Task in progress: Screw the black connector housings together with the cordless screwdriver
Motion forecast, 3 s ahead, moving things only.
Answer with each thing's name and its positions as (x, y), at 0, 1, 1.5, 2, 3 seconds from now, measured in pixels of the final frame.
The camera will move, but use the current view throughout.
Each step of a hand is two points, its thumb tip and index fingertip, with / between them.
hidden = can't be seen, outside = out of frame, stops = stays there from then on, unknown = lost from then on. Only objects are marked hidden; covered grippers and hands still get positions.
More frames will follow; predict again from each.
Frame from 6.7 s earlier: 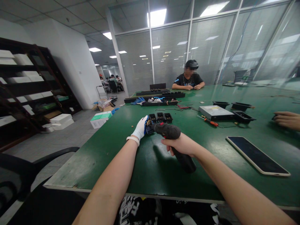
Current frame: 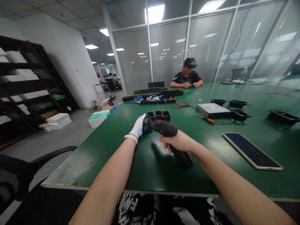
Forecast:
black and red cordless screwdriver: (170, 131) (167, 134) (171, 132) (179, 125) (174, 128)
black connector housing with brass terminals: (148, 126) (144, 123) (142, 122) (143, 121) (144, 120)
right hand: (158, 141)/(164, 143) (160, 146)/(161, 144) (162, 143)/(164, 142) (164, 130)/(168, 132) (163, 138)/(167, 138)

